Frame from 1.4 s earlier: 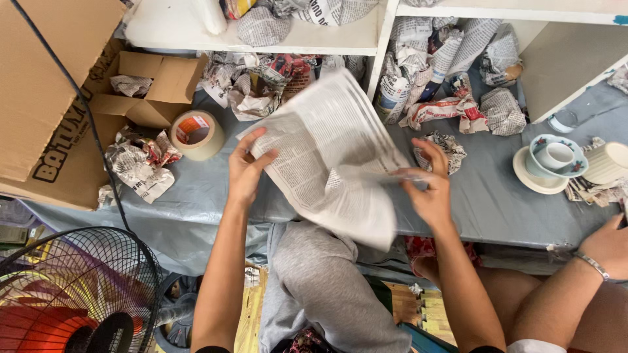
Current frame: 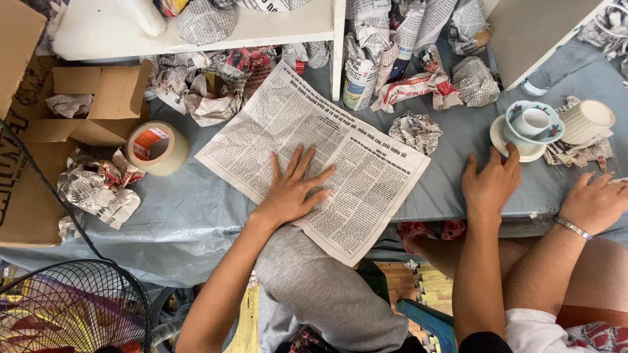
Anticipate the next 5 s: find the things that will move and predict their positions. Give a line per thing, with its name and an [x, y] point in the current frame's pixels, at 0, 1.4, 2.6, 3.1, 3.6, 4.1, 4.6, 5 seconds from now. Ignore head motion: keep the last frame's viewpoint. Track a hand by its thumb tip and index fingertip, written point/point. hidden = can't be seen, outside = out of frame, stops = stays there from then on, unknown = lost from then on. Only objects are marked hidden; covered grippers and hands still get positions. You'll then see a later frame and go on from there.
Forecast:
newspaper sheet with dense text and a yellow picture: [312, 165] [308, 160] [290, 167] stops
light blue floral bowl: [534, 125] [466, 118] [390, 97] [380, 108] [386, 107] [393, 105] [364, 108] [310, 158]
small white cup: [534, 122] [466, 118] [390, 94] [382, 107] [326, 93] [320, 87] stops
left hand: [329, 195]/[334, 171] [337, 199]/[338, 168] [338, 198]/[338, 167] [337, 203]/[325, 152] [334, 203]/[313, 159] [333, 204]/[316, 157] [334, 205]/[282, 138] [319, 192]/[262, 139]
right hand: [471, 159]/[493, 147] [454, 142]/[455, 136] [387, 119]/[389, 113] [372, 139]/[381, 125] [323, 133]/[331, 106] [350, 125]/[361, 97] [366, 141]/[360, 137] [329, 181]/[317, 172]

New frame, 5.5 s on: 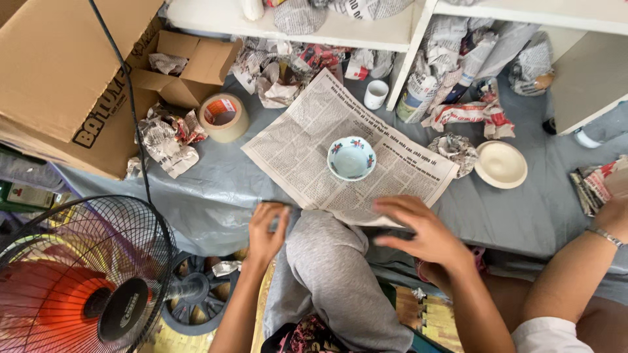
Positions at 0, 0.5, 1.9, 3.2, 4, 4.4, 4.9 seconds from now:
newspaper sheet with dense text and a yellow picture: [341, 152] [338, 141] [349, 132] [359, 133] [364, 127] [364, 128] [357, 126]
left hand: [286, 212]/[284, 211] [305, 208]/[313, 193] [362, 187]/[350, 170] [353, 172]/[345, 175] [348, 175]/[353, 163] [347, 199]/[345, 169] [347, 178]/[342, 169]
right hand: [383, 242]/[378, 209] [408, 193]/[405, 187] [362, 144]/[368, 145] [367, 206]/[379, 172] [355, 184]/[356, 177] [361, 196]/[357, 180] [363, 169]/[363, 154]

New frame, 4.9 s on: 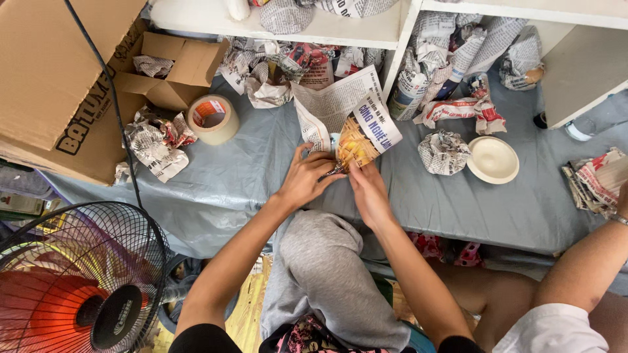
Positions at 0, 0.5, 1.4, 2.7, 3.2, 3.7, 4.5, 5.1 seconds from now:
newspaper sheet with dense text and a yellow picture: [348, 126] [356, 128] [349, 138] [360, 168] [349, 176] [343, 171] [349, 183] [349, 181]
left hand: [340, 177]/[335, 168] [339, 181]/[342, 173] [343, 186]/[348, 176] [346, 174]/[355, 151] [331, 137]/[341, 157] [329, 146]/[327, 165] [356, 168]/[349, 167] [350, 181]/[341, 185]
right hand: [356, 168]/[356, 152] [350, 163]/[355, 149] [344, 194]/[353, 161] [352, 204]/[346, 190] [350, 203]/[351, 183] [334, 203]/[361, 161] [335, 199]/[349, 183] [344, 202]/[354, 188]

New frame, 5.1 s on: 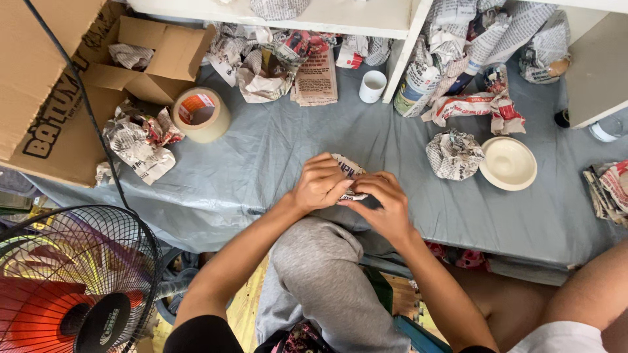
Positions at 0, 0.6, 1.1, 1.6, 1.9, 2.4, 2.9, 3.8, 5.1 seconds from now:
newspaper sheet with dense text and a yellow picture: [349, 180] [342, 181] [354, 189] [346, 167] [355, 66] outside outside hidden hidden
newspaper sheet with red masthead and portrait photo: [315, 75] [315, 75] [315, 75] [315, 75] [315, 75] [315, 75] [315, 75] [320, 80] [364, 149]
left hand: [350, 181]/[341, 184] [343, 210]/[335, 192] [360, 206]/[346, 186] [359, 141]/[350, 142] [362, 115]/[352, 11] outside outside [313, 102]/[317, 84] [346, 141]/[351, 106]
right hand: [344, 202]/[355, 188] [348, 208]/[348, 194] [361, 203]/[359, 188] [353, 182]/[350, 158] [395, 55]/[376, 43] outside outside [350, 161]/[352, 154] [405, 150]/[396, 150]

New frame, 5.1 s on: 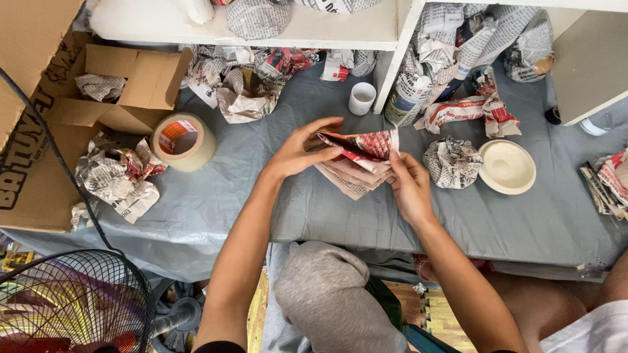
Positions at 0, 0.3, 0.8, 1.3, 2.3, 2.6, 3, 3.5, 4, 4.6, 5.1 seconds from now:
newspaper sheet with red masthead and portrait photo: [357, 160] [362, 149] [369, 140] [342, 117] [343, 109] [344, 116] [330, 146] [336, 167] [342, 170] stops
left hand: [338, 153]/[340, 117] [340, 159]/[330, 105] [337, 169]/[347, 141] [293, 104]/[303, 105] [300, 118]/[309, 108] [298, 128]/[305, 120] [246, 143]/[241, 138] [271, 164]/[278, 133] [325, 195]/[323, 161] [327, 201]/[322, 162] [326, 202]/[322, 163]
right hand: [398, 157]/[388, 158] [403, 153]/[391, 149] [397, 157]/[388, 147] [370, 167]/[408, 132] [343, 191]/[356, 154] [363, 185]/[363, 180] [431, 176]/[419, 178] [420, 209]/[419, 182] [331, 179]/[335, 144] [383, 179]/[381, 157] [479, 184]/[485, 165]

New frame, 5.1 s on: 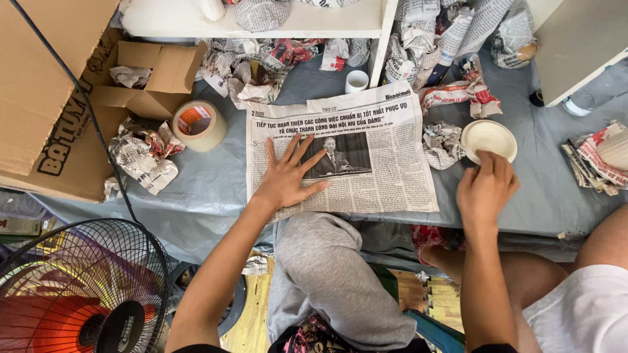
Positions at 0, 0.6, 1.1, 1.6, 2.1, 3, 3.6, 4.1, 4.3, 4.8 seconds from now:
cream saucer: [489, 143] [405, 125] [330, 152] [330, 152] [332, 152] hidden hidden hidden hidden hidden
newspaper sheet with red masthead and portrait photo: [339, 154] [339, 154] [339, 154] [340, 156] [363, 152] [368, 150] [369, 149] [372, 148] [372, 147] [373, 143]
left hand: [328, 186]/[325, 151] [331, 186]/[321, 144] [327, 185]/[302, 130] [265, 174]/[259, 179] [312, 141]/[314, 140] [319, 168]/[331, 149] [329, 184]/[337, 155] [320, 184]/[328, 150] [318, 172]/[328, 155] [323, 172]/[328, 161]
right hand: [474, 169]/[479, 150] [407, 158]/[406, 145] [347, 173]/[341, 166] [347, 172]/[342, 166] [343, 171]/[338, 165] [334, 180]/[341, 148] [337, 183]/[345, 143] [348, 176]/[344, 153] [344, 176]/[338, 156] [340, 179]/[335, 158]

